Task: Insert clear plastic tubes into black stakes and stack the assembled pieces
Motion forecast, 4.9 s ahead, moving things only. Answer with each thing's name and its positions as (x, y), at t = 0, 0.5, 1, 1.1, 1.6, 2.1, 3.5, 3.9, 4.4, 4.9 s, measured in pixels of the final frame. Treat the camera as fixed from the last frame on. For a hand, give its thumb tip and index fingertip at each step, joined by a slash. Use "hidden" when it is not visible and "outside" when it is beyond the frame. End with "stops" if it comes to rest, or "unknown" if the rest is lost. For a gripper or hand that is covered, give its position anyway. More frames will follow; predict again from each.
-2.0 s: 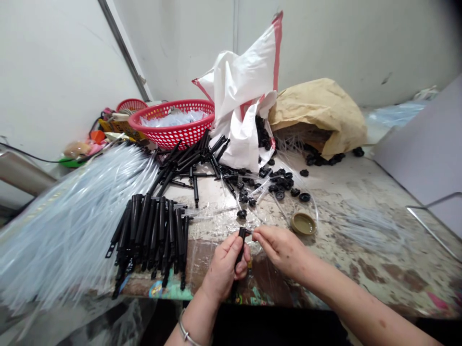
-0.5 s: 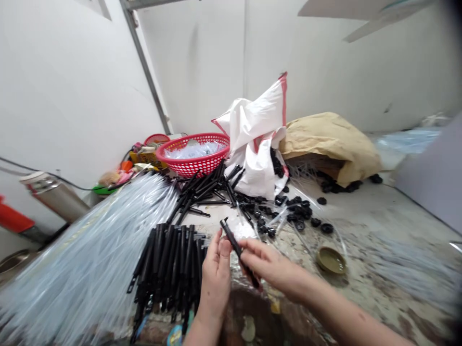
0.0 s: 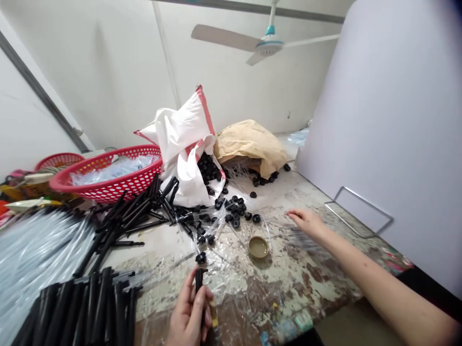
black plastic stake: (200, 304) (199, 299) (199, 316) (198, 318) (190, 323) (188, 326) (186, 327) (162, 327) outside hidden
stack of black stakes: (79, 315) (79, 315) (79, 315) (79, 315) (79, 315) (79, 315) (79, 315) (79, 315) (79, 315) outside
short clear plastic tube: hidden hidden (264, 240) (263, 241) (217, 273) (208, 276) (204, 278) (191, 274) hidden hidden
left hand: (203, 287)/(193, 268) (206, 283)/(196, 267) (204, 287)/(198, 269) (204, 288)/(198, 270) (193, 292)/(199, 286) (192, 295)/(199, 287) (194, 293)/(200, 303) (166, 304)/(177, 295) (59, 306)/(62, 294) (65, 322)/(12, 329)

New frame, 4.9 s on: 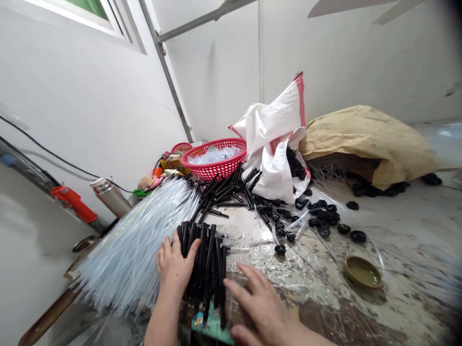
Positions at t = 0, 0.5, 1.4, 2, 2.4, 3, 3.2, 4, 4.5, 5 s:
stack of black stakes: (198, 264) (205, 248) (204, 235) (203, 227) stops
round black plastic cap: (358, 236) (358, 236) (358, 236) (358, 229) (336, 226) (311, 211) (310, 211) (315, 212) (332, 220) (344, 227)
short clear plastic tube: hidden hidden hidden hidden hidden hidden hidden (385, 212) (377, 260) (366, 228)
left hand: (194, 242)/(174, 233) (204, 232)/(189, 220) unknown
right hand: (237, 338)/(226, 285) (205, 316)/(202, 262) (276, 283)/(271, 252) (364, 231)/(355, 222) (345, 229)/(335, 214) (448, 278)/(428, 255) outside/(450, 248) (395, 220)/(381, 220) (386, 258)/(391, 270) (388, 233)/(375, 232)

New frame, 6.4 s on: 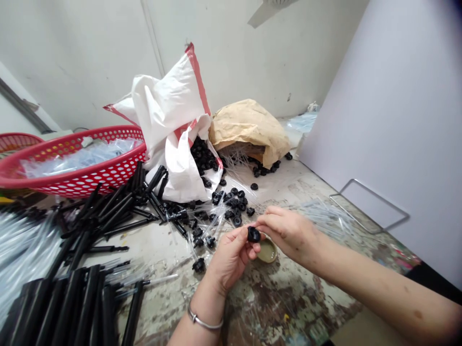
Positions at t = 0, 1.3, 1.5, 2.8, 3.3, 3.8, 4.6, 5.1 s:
round black plastic cap: (254, 186) (252, 187) (249, 187) (235, 219) (240, 223) (243, 225) (245, 228) (197, 213)
short clear plastic tube: hidden hidden hidden (266, 227) (270, 246) (256, 224) (252, 227) (212, 198)
left hand: (249, 229)/(258, 226) (231, 217)/(234, 216) (230, 214)/(233, 212) (238, 221)/(234, 211) (244, 225)/(239, 213) (242, 225)/(242, 214) (246, 229)/(245, 219) (203, 212)/(195, 208)
right hand: (260, 225)/(259, 234) (251, 187)/(250, 186) (247, 191)/(246, 190) (282, 232)/(275, 234) (275, 241)/(280, 252) (266, 225)/(261, 228) (256, 227)/(253, 233) (264, 226)/(262, 226)

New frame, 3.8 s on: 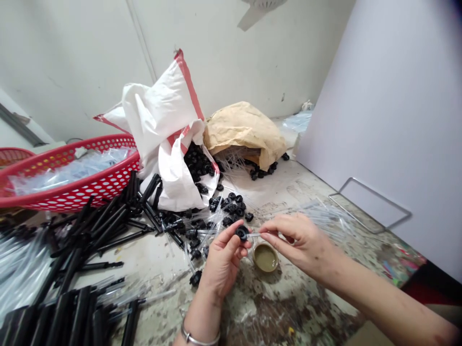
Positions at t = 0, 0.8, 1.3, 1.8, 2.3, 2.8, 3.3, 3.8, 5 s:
round black plastic cap: (242, 235) (243, 238) (194, 223) hidden hidden hidden hidden hidden hidden
short clear plastic tube: (255, 235) (251, 238) (209, 206) hidden hidden hidden hidden hidden hidden
round black plastic cap: (248, 217) (248, 217) (248, 217) (248, 217) (246, 242) (233, 245) (239, 240) (247, 241) (234, 225)
short clear plastic tube: hidden hidden hidden hidden hidden (264, 243) (270, 257) (262, 241) (244, 221)
left hand: (240, 235)/(240, 223) (244, 240)/(244, 227) (200, 222)/(191, 217) (208, 226)/(197, 216) (246, 237)/(251, 229) (233, 234)/(239, 230) (236, 234)/(240, 226) (244, 237)/(246, 227) (234, 231)/(243, 228)
right hand: (265, 235)/(260, 238) (254, 237)/(252, 243) (264, 233)/(262, 232) (255, 216)/(249, 209) (248, 241)/(247, 245) (277, 253)/(265, 252) (274, 253)/(277, 263) (273, 240)/(268, 243) (251, 224)/(242, 226)

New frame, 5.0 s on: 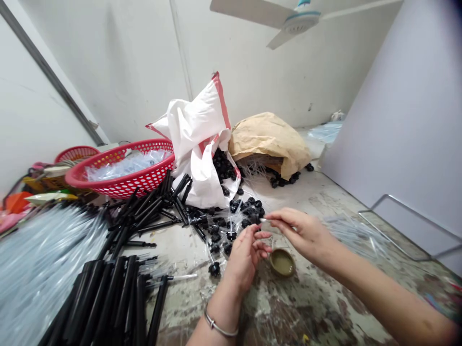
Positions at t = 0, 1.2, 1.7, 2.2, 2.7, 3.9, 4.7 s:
round black plastic cap: hidden (245, 200) (249, 209) (253, 219) (257, 231) (272, 240) (270, 241)
short clear plastic tube: hidden hidden (249, 186) (251, 185) (282, 246) (281, 241) (279, 241)
left hand: (255, 228)/(262, 228) (239, 218)/(249, 217) (254, 226)/(256, 228) (254, 226)/(256, 227) (259, 229)/(258, 220) (271, 241)/(271, 230) (270, 243)/(270, 231)
right hand: (271, 223)/(262, 224) (245, 200)/(239, 197) (255, 191)/(253, 193) (255, 185)/(254, 188) (293, 248)/(287, 250) (290, 240)/(282, 241) (285, 243)/(280, 249)

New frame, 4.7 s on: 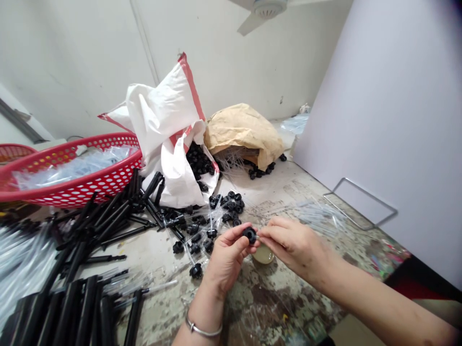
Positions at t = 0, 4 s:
left hand: (249, 238)/(249, 226) outside

